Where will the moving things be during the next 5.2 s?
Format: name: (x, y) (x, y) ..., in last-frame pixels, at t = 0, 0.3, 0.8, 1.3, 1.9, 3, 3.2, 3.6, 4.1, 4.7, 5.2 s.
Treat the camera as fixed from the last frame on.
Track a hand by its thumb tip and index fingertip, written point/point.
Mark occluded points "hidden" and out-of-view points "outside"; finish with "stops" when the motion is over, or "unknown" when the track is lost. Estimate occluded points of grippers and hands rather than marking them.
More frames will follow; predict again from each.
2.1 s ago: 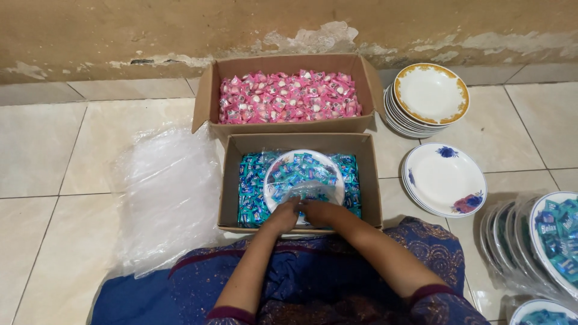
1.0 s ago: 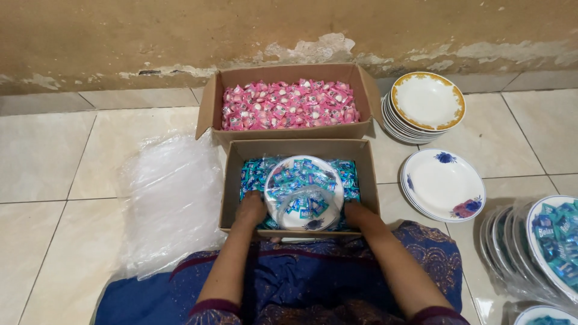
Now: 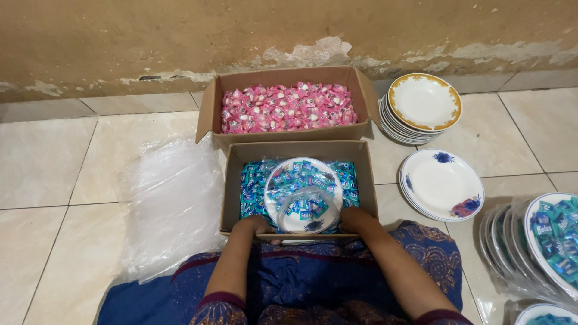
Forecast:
handful of blue wrapped candies: hidden hidden hidden hidden (262, 221) (281, 212) (296, 215) hidden hidden hidden hidden
handful of blue wrapped candies: hidden hidden hidden hidden (343, 200) (326, 199) (316, 214) hidden hidden hidden hidden
left hand: (275, 234)/(265, 237) (274, 233)/(266, 231) (259, 227)/(258, 226) (261, 227)/(259, 226) (269, 226)/(266, 226) (286, 218)/(288, 208) (301, 221)/(304, 214) (297, 215)/(303, 211) (270, 241)/(265, 242) (267, 231)/(262, 230) (266, 220)/(260, 221)
right hand: (339, 228)/(344, 225) (339, 233)/(346, 226) (348, 215)/(350, 215) (346, 205)/(344, 206) (348, 204)/(340, 200) (323, 203)/(322, 192) (318, 222)/(316, 215) (315, 217)/(309, 207) (338, 233)/(344, 228) (337, 232)/(344, 226) (338, 221)/(342, 219)

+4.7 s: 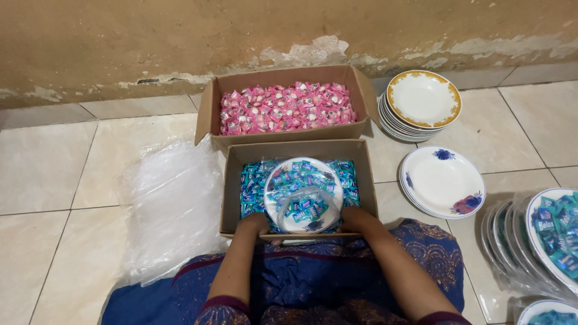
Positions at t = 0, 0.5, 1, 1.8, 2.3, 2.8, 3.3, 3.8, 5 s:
left hand: (268, 231)/(263, 230) (267, 220)/(260, 221) (268, 215)/(264, 218) (296, 218)/(296, 207) (274, 230)/(272, 232) (264, 244)/(267, 247) (264, 231)/(262, 231) (259, 230)/(260, 229) (258, 231)/(259, 225)
right hand: (338, 231)/(344, 225) (339, 220)/(343, 217) (341, 208)/(339, 206) (321, 218)/(313, 205) (341, 224)/(342, 217) (337, 233)/(343, 231) (338, 229)/(345, 226) (335, 227)/(343, 226) (336, 223)/(345, 223)

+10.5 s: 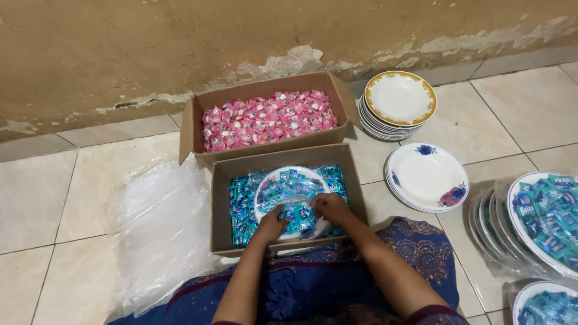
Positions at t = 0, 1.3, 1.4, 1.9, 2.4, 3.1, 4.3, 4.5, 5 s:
handful of blue wrapped candies: hidden hidden hidden (250, 229) (250, 219) (288, 216) hidden hidden hidden
handful of blue wrapped candies: hidden hidden hidden hidden (332, 196) (298, 216) hidden hidden hidden
left hand: (289, 220)/(284, 207) (251, 243)/(250, 240) (249, 242)/(250, 239) (255, 233)/(251, 227) (255, 222)/(254, 217) (289, 218)/(287, 207) (286, 223)/(287, 204) (284, 225)/(288, 204) (251, 215)/(244, 193)
right hand: (313, 204)/(310, 204) (338, 232)/(338, 229) (338, 232)/(338, 228) (336, 215)/(332, 210) (331, 198)/(329, 196) (304, 225)/(296, 217) (286, 223)/(288, 217) (291, 222)/(290, 217) (323, 184)/(319, 171)

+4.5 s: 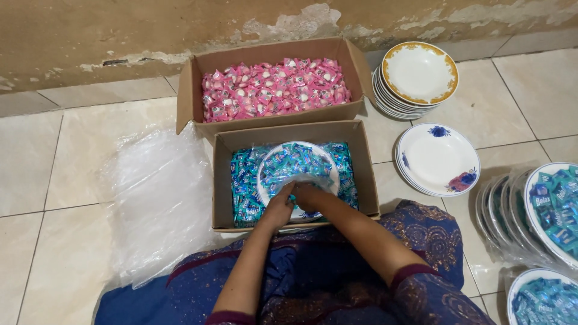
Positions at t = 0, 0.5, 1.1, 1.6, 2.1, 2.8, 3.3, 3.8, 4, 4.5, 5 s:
handful of blue wrapped candies: hidden hidden hidden hidden (255, 193) (292, 201) hidden hidden hidden hidden hidden
handful of blue wrapped candies: hidden hidden hidden hidden (338, 182) (318, 198) hidden hidden hidden hidden hidden
left hand: (289, 204)/(294, 183) (253, 191)/(246, 168) (253, 204)/(250, 204) (245, 202)/(246, 203) (257, 197)/(258, 194) (286, 205)/(290, 193) (263, 199)/(262, 198) (257, 217)/(257, 217) (249, 203)/(249, 203) (248, 201)/(247, 190) (243, 191)/(240, 191)
right hand: (295, 201)/(294, 196) (331, 163)/(327, 149) (343, 210)/(339, 201) (346, 190)/(344, 192) (335, 186)/(338, 178) (317, 202)/(314, 193) (338, 188)/(335, 180) (337, 218)/(341, 211) (346, 213)/(347, 208) (347, 213)/(347, 211) (351, 204)/(350, 205)

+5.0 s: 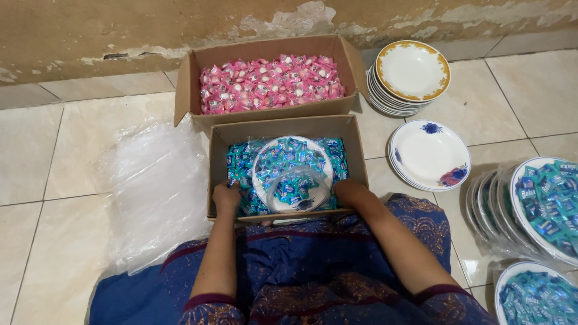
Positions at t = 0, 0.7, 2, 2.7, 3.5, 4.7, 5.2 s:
handful of blue wrapped candies: (235, 185) (282, 190) hidden hidden hidden hidden hidden
left hand: (239, 184)/(236, 185) (284, 192)/(290, 179) (249, 213)/(248, 209) (249, 213)/(247, 209) (276, 191)/(274, 180) (280, 191)/(281, 186) (280, 193)/(281, 187)
right hand: (343, 197)/(343, 198) (317, 187)/(309, 181) (332, 211)/(332, 200) (336, 176)/(337, 177) (324, 171)/(323, 168) (293, 194)/(288, 186) (292, 196)/(288, 190)

